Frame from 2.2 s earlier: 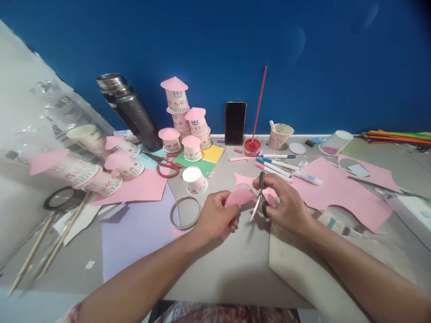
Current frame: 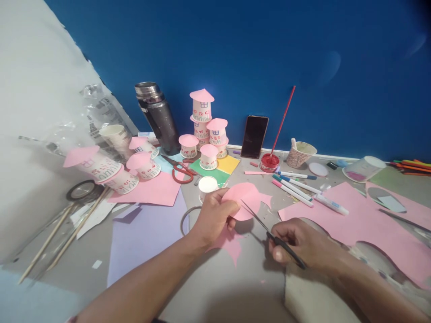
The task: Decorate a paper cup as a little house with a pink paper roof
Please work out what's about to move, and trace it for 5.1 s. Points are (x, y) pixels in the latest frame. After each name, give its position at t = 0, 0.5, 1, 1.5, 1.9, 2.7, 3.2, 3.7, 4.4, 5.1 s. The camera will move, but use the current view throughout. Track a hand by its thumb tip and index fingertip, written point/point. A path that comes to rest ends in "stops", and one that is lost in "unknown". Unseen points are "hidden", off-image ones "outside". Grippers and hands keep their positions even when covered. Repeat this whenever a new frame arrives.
pink paper circle: (242, 200) (241, 200) (240, 200) (240, 202) (240, 203) (264, 231) (272, 239) (264, 232) (254, 200) (270, 216)
black-handled scissors: (268, 231) (267, 232) (267, 232) (267, 233) (267, 234) (253, 221) (246, 214) (238, 211) (267, 206) (276, 203)
left hand: (240, 208)/(235, 208) (240, 208)/(236, 208) (240, 205)/(234, 210) (239, 205)/(234, 207) (238, 206)/(233, 213) (268, 237)/(269, 232) (273, 240)/(270, 249) (269, 236)/(262, 242) (261, 205)/(249, 210) (281, 219)/(268, 213)
right hand: (265, 259)/(288, 257) (265, 257)/(285, 257) (266, 256)/(283, 257) (267, 258)/(283, 260) (265, 257)/(285, 259) (272, 237)/(280, 242) (279, 248)/(285, 247) (273, 237)/(278, 238) (279, 212)/(277, 220) (278, 212)/(282, 222)

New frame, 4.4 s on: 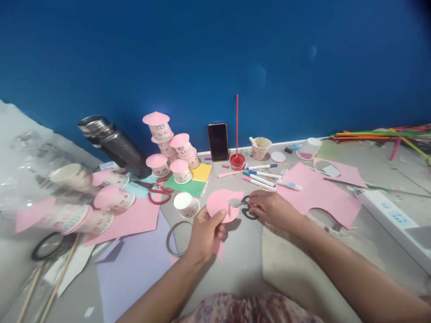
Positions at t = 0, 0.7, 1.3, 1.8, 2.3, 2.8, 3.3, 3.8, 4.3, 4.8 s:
pink paper circle: (223, 205) (238, 216) (235, 217) (235, 216) (233, 222) (237, 226) (239, 222) (238, 228) (240, 230) (239, 224)
left hand: (228, 209)/(222, 215) (242, 218)/(237, 213) (244, 218)/(241, 214) (240, 217)/(236, 210) (239, 214)/(229, 212) (242, 215)/(237, 217) (243, 217)/(233, 215) (244, 220)/(234, 223) (245, 222)/(236, 226) (244, 223)/(233, 215)
right hand: (249, 207)/(249, 214) (244, 210)/(250, 216) (239, 212)/(248, 222) (243, 220)/(254, 224) (237, 219)/(251, 224) (242, 218)/(253, 223) (242, 212)/(248, 219) (240, 215)/(242, 224) (242, 217)/(242, 225) (244, 213)/(238, 212)

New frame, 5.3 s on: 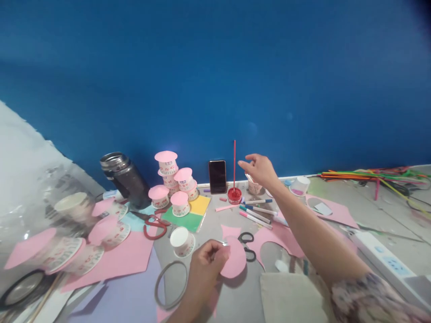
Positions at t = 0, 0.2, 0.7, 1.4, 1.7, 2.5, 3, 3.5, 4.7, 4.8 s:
pink paper circle: (232, 258) (228, 256) (229, 262) (229, 257) (229, 248) (220, 222) (219, 223) (219, 228) (226, 241) (229, 242)
long red paint stick: (234, 166) (232, 167) (225, 167) (259, 192) (261, 187) (275, 184) (277, 188) (287, 173) (240, 162) (240, 162)
left hand: (230, 254)/(226, 257) (220, 255)/(222, 253) (222, 255)/(223, 254) (222, 251)/(223, 252) (225, 238)/(222, 235) (216, 218)/(210, 225) (217, 219)/(212, 218) (221, 223)/(218, 217) (229, 236)/(228, 231) (229, 234)/(228, 233)
right hand: (240, 162)/(243, 161) (228, 165)/(233, 169) (226, 170)/(231, 175) (248, 192)/(245, 197) (251, 187)/(250, 196) (269, 187)/(263, 193) (261, 189)/(258, 194) (263, 174)/(262, 181) (294, 222)/(293, 221) (289, 226)/(289, 223)

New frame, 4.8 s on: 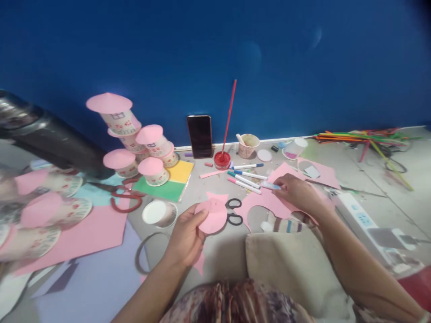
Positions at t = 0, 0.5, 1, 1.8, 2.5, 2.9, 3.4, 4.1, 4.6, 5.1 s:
pink paper circle: (212, 216) (209, 222) (207, 222) (214, 222) (211, 222) (211, 226) (213, 224) (208, 231) (211, 230) (213, 231)
white and blue glue tube: (272, 186) (243, 195) (236, 201) (232, 214) (241, 218) (228, 222) (232, 214) (225, 228) (230, 221) (230, 223)
left hand: (213, 209)/(212, 205) (212, 213)/(204, 215) (208, 213)/(201, 215) (213, 216)/(207, 217) (213, 213)/(204, 218) (217, 219)/(210, 208) (212, 219)/(211, 208) (216, 223)/(212, 213) (218, 224)/(215, 211) (221, 225)/(216, 211)
right hand: (275, 191)/(275, 188) (235, 201)/(239, 195) (233, 200)/(233, 200) (222, 213)/(229, 217) (231, 216)/(230, 212) (220, 224)/(219, 218) (225, 215)/(226, 212) (219, 228)/(216, 223) (223, 221)/(223, 219) (222, 223)/(221, 220)

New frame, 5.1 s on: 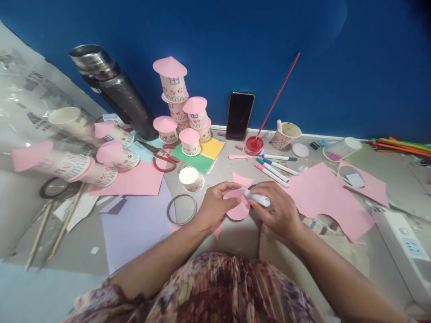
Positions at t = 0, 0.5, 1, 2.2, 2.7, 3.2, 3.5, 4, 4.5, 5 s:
white and blue glue tube: (259, 199) (257, 202) (254, 205) (255, 204) (270, 190) (271, 188) (277, 188) (266, 197) (263, 196) (284, 182)
left hand: (245, 201)/(242, 188) (240, 200)/(242, 192) (242, 202)/(242, 191) (239, 196)/(230, 179) (241, 194)/(236, 193) (242, 195)/(238, 195) (237, 188)/(230, 189) (243, 192)/(233, 193) (243, 197)/(238, 198) (242, 193)/(235, 195)
right hand: (248, 199)/(249, 196) (247, 201)/(246, 198) (246, 204)/(244, 200) (248, 202)/(247, 198) (263, 188)/(264, 186) (266, 189)/(266, 186) (271, 186)/(271, 190) (258, 194)/(266, 203) (258, 197)/(268, 205) (275, 180)/(274, 182)

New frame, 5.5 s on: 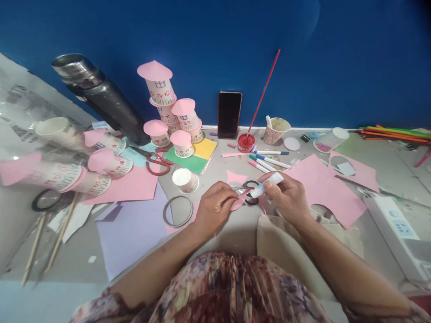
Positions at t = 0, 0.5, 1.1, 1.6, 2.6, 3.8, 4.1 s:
white and blue glue tube: (267, 185) (257, 190) (257, 195) (259, 194) (261, 182) (258, 187) (255, 188)
left hand: (236, 196)/(242, 200) (247, 205)/(242, 207) (245, 202)/(236, 208) (247, 206)/(240, 211) (237, 193)/(228, 197) (241, 198)/(229, 194) (243, 200)/(233, 189)
right hand: (263, 180)/(260, 185) (250, 190)/(250, 194) (250, 188)/(253, 198) (252, 190)/(254, 198) (248, 189)/(250, 179) (247, 196)/(243, 183) (246, 197)/(242, 184)

